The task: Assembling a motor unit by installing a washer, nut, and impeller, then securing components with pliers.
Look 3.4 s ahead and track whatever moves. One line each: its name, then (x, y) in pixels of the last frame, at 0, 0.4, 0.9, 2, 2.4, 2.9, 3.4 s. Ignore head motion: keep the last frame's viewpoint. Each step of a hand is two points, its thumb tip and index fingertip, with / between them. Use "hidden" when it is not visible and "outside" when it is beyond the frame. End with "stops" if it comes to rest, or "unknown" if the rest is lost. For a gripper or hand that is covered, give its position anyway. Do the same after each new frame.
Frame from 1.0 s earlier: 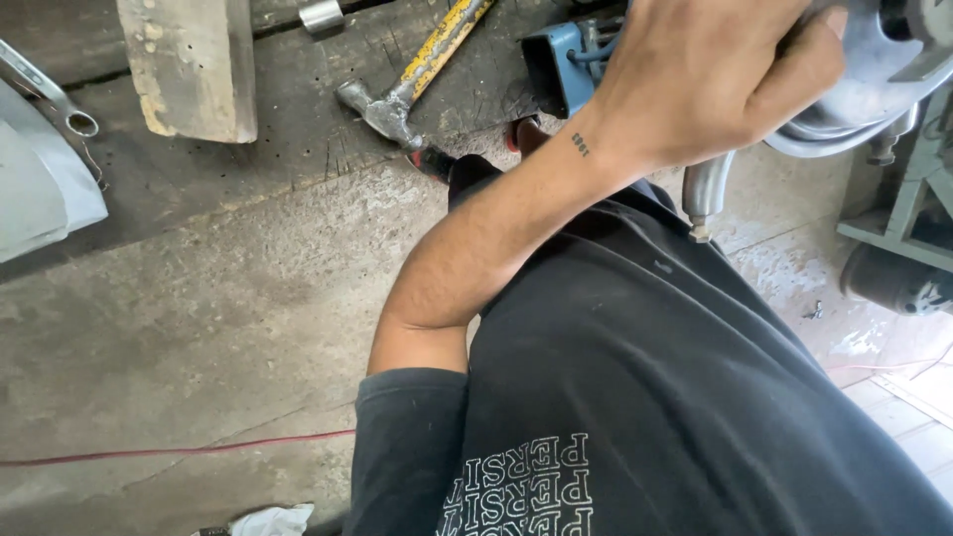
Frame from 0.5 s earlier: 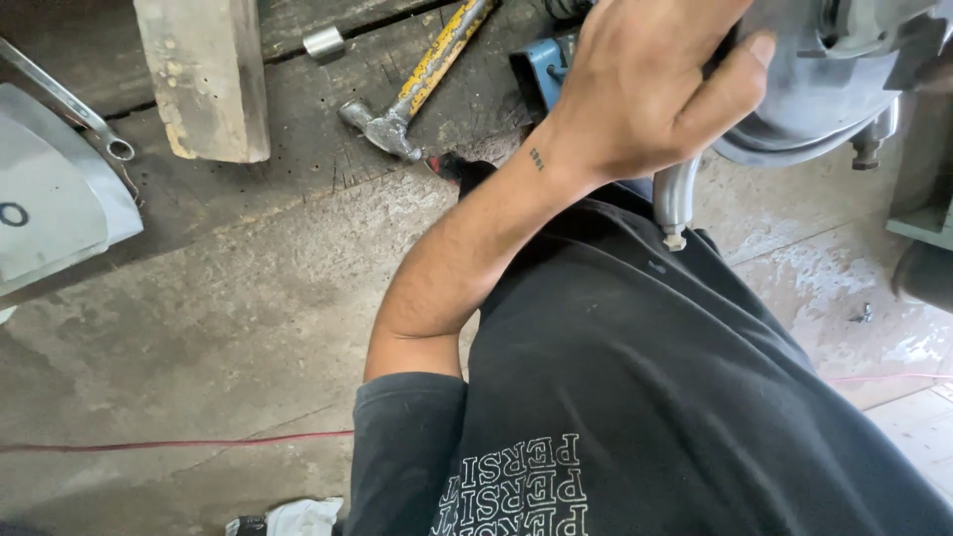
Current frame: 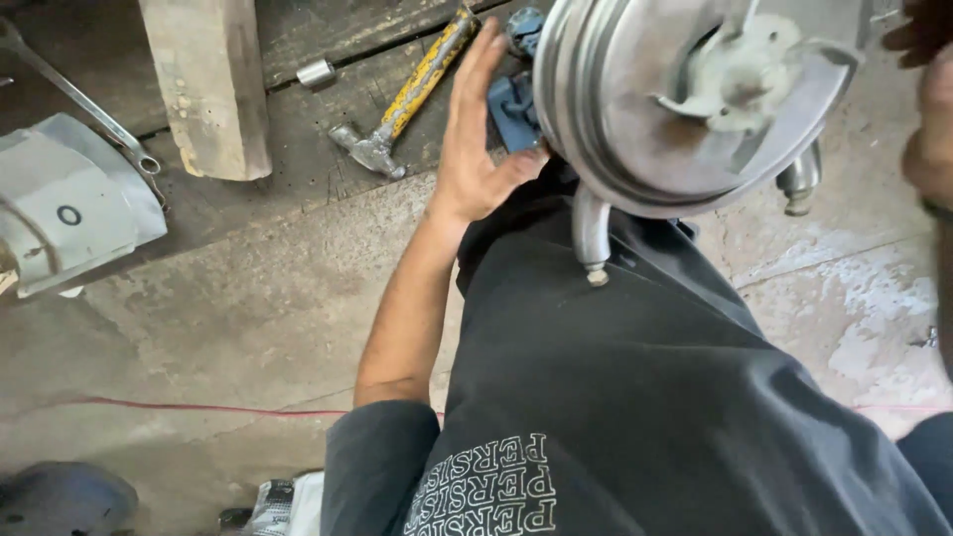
motor unit with steel pump housing and impeller: (655, 104) (677, 58) (646, 64) (567, 82) (559, 92) (553, 102) (551, 97)
left hand: (531, 164)/(498, 47) (501, 77)/(499, 26) (486, 85)/(486, 80) (530, 211)/(474, 178) (538, 211)/(483, 196) (518, 199)/(481, 187) (504, 189)/(475, 178)
right hand: outside/(912, 9) (717, 61)/(675, 4) (604, 100)/(557, 62) (612, 69)/(551, 57) (650, 23)/(571, 26) (646, 67)/(609, 15) (600, 256)/(611, 155)

